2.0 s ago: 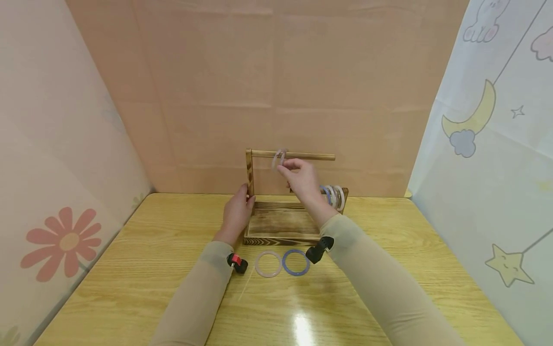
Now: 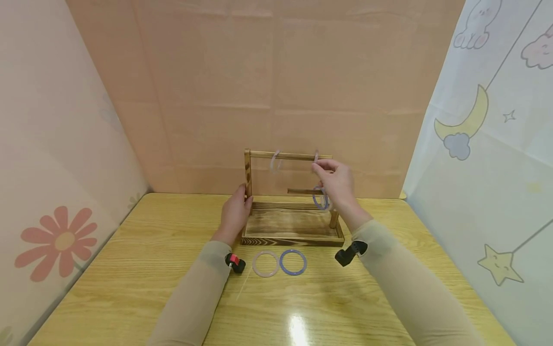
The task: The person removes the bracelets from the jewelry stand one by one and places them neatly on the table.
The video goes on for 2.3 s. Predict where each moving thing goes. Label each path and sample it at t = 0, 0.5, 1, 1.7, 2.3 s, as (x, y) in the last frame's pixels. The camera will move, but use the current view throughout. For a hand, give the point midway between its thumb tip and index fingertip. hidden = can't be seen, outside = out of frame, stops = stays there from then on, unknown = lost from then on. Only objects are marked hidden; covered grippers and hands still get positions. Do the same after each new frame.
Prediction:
translucent mauve bracelet: (316, 161) (327, 162) (334, 162) (342, 167) (342, 181)
right hand: (317, 164) (329, 165) (339, 166) (349, 172) (351, 186)

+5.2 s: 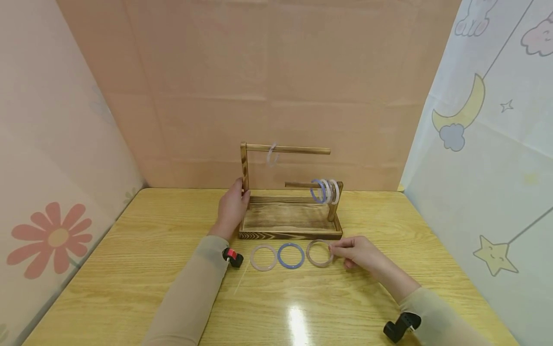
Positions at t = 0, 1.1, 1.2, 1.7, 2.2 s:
right hand: (334, 252) (333, 255) (334, 255) (334, 241) (321, 219)

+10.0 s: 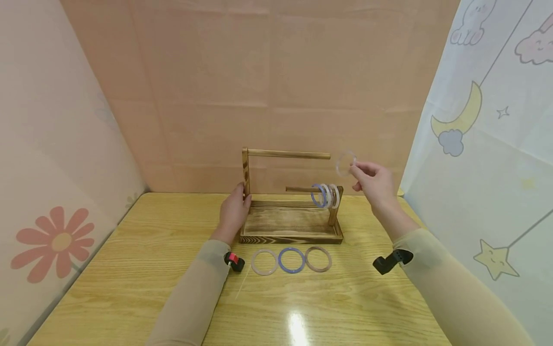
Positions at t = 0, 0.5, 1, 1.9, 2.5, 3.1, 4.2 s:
pale translucent pink bracelet: (347, 163) (355, 175) (357, 193) (349, 228) (344, 247) (344, 253) (343, 257)
right hand: (356, 166) (366, 179) (370, 198) (364, 231) (359, 248) (359, 254) (360, 257)

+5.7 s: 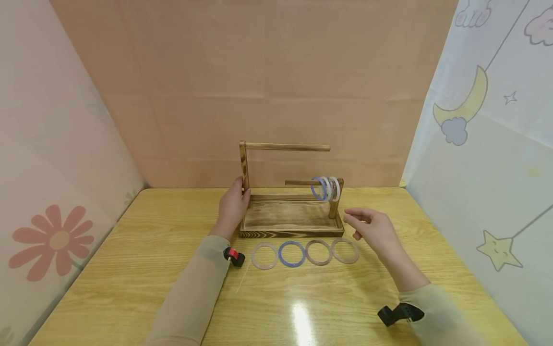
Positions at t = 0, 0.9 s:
right hand: (350, 215) (334, 200)

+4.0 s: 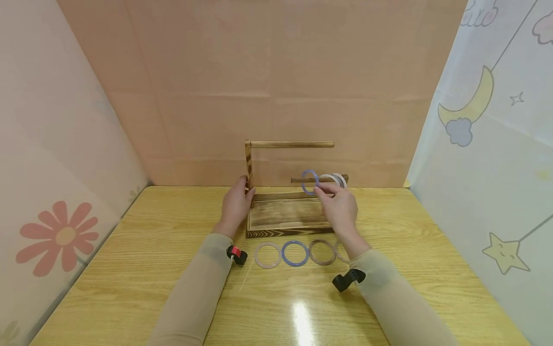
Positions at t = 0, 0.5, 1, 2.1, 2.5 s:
blue bracelet: (310, 183) (302, 182) (295, 182) (293, 202) (292, 215)
right hand: (319, 188) (312, 187) (306, 187) (308, 203) (306, 217)

